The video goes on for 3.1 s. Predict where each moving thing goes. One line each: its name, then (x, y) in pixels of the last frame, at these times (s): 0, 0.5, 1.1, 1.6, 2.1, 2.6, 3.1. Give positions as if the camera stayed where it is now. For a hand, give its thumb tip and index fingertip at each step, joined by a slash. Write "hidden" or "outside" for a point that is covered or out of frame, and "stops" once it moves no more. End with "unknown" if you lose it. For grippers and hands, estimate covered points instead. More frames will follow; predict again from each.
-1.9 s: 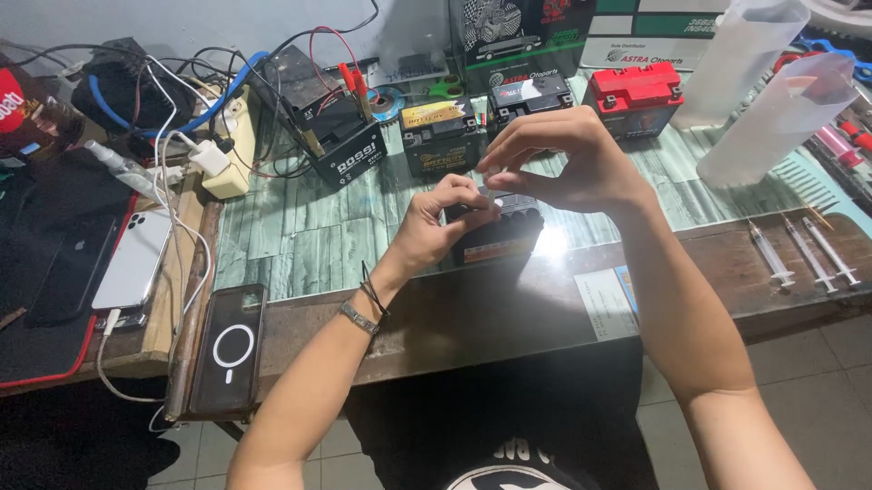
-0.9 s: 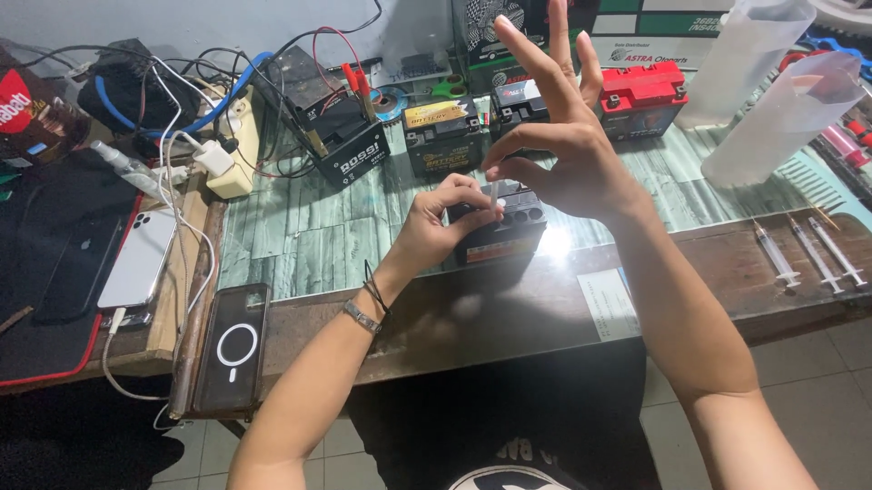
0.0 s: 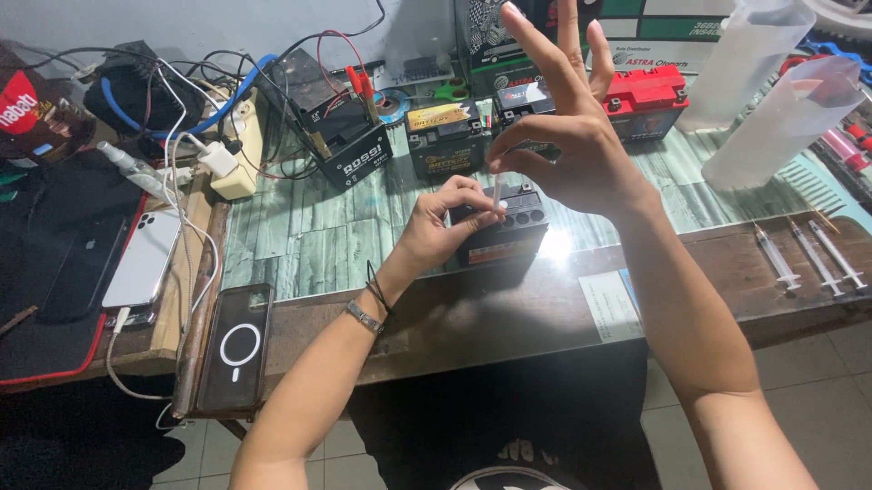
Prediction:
thin clear syringe with white plunger: (497, 193) (498, 190) (498, 186) (499, 183) (501, 179) (502, 177) (504, 170)
right hand: (477, 153)/(487, 164) (478, 142)/(486, 154) (479, 127)/(487, 143) (478, 124)/(488, 131) (481, 115)/(492, 116) (483, 105)/(493, 108) (520, 208)/(506, 73)

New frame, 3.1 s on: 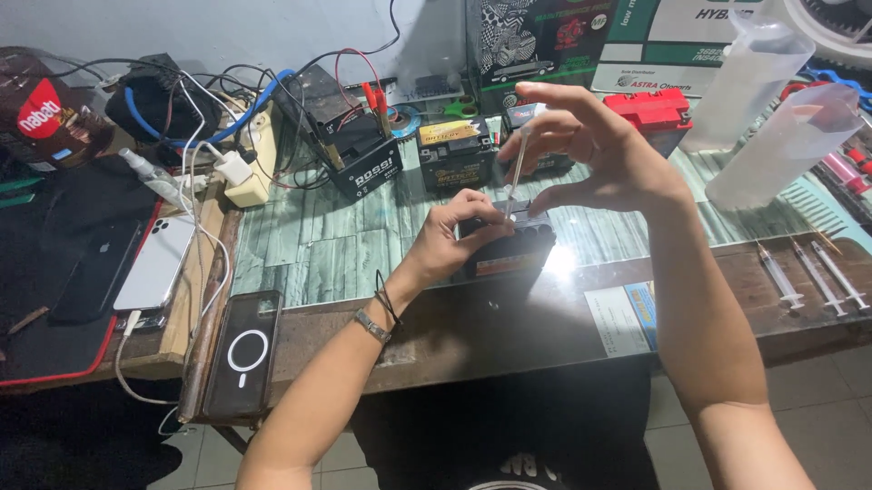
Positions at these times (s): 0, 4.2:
left hand: (506, 233)/(510, 222) outside
right hand: (531, 220)/(521, 93) (508, 209)/(516, 116)

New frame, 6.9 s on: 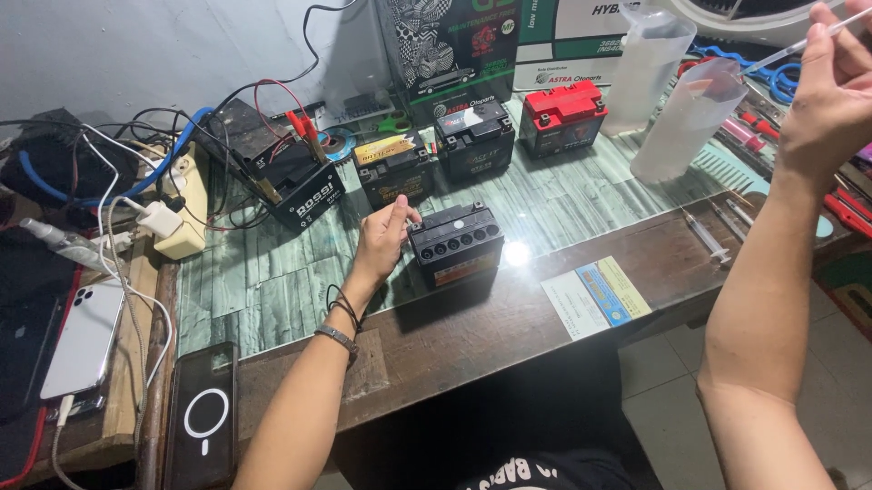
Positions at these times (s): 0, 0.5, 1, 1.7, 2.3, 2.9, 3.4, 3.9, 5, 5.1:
thin clear syringe with white plunger: (801, 45) (799, 48) (795, 49) (644, 79) (476, 113) (473, 154) (466, 159) (461, 176) (435, 189) (436, 190)
left hand: (402, 199)/(419, 228) (403, 200)/(419, 228) (404, 200)/(420, 228) (403, 199)/(420, 228) (398, 199)/(416, 229) (397, 199)/(417, 228) (398, 198)/(417, 227) (398, 199)/(417, 229) (419, 203)/(433, 199) (435, 211)/(443, 199)
right hand: (820, 29)/(824, 8) (819, 28)/(839, 6) (821, 31)/(851, 6) unknown

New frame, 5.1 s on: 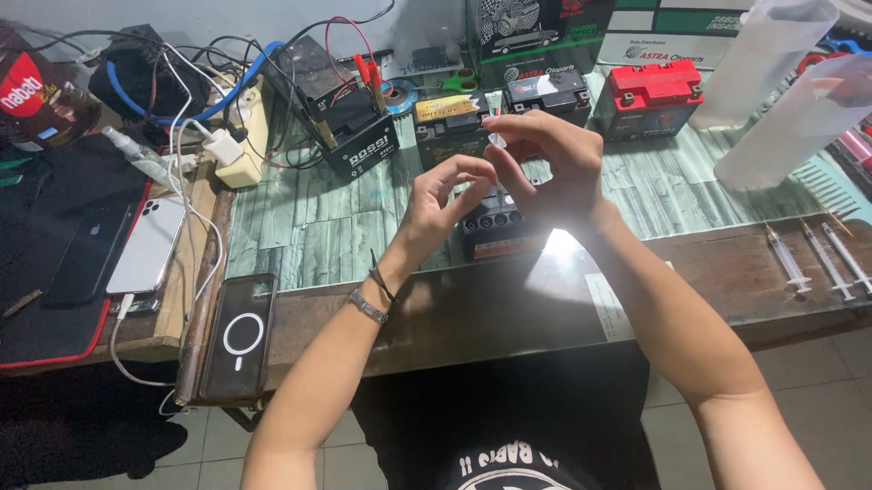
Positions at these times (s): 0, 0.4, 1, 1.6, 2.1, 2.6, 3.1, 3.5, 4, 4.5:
thin clear syringe with white plunger: (495, 158) (498, 173) (507, 182) stops
left hand: (489, 180)/(499, 169) (509, 200)/(511, 190) (513, 207)/(515, 195) (508, 209)/(512, 197) (505, 211)/(511, 202) (509, 210)/(512, 201) (512, 216)/(510, 207) (506, 216)/(504, 206) stops
right hand: (497, 146)/(488, 114) (495, 157)/(487, 127) (511, 160)/(497, 147) (504, 175)/(502, 165) (499, 184)/(495, 172) (502, 184)/(492, 170) (503, 174)/(494, 157) (499, 181)/(505, 133) (499, 185)/(522, 99) (500, 182)/(524, 104)

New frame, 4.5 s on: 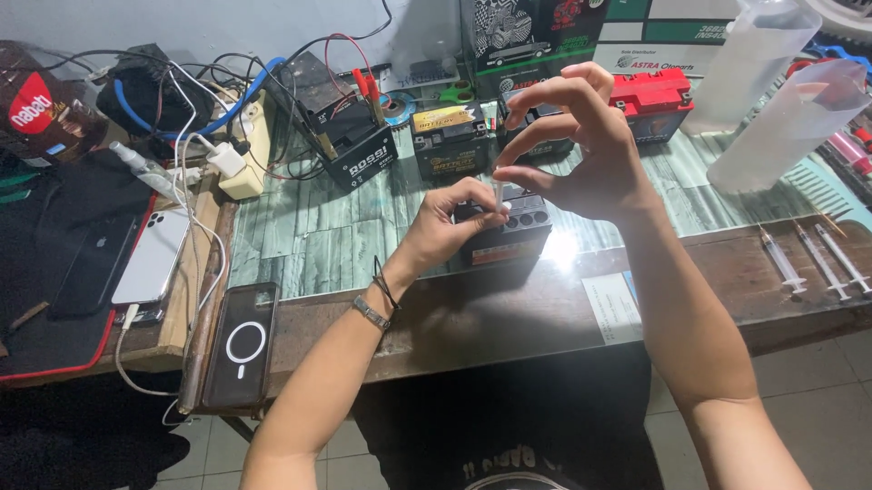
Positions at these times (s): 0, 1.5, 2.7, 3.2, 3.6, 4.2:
thin clear syringe with white plunger: (500, 192) (500, 185) (499, 183) (504, 173) stops
right hand: (495, 187)/(517, 112) (492, 157)/(524, 80) (490, 145)/(520, 67) (484, 196)/(515, 110) (493, 193)/(507, 115) (500, 192)/(505, 120)

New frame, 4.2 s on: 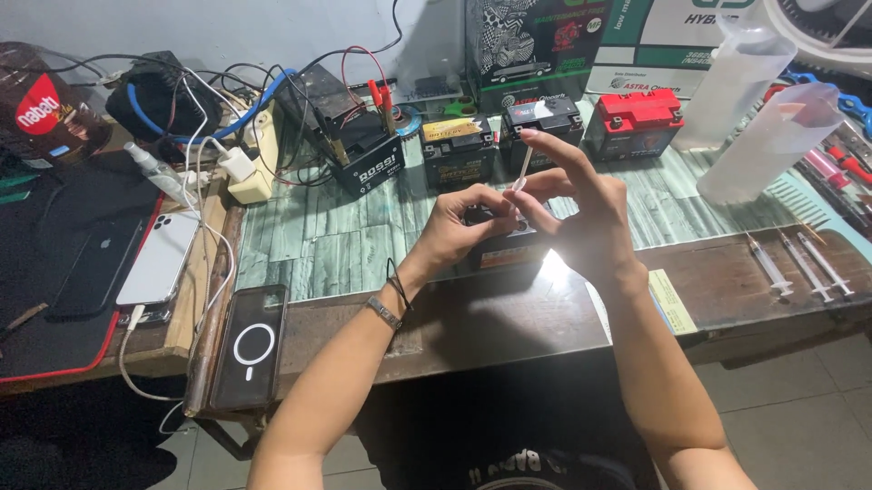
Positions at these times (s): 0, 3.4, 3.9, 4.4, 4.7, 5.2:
thin clear syringe with white plunger: (522, 178) hidden hidden hidden (632, 39) (564, 122)
left hand: (521, 224)/(515, 212) (462, 174)/(494, 196) stops

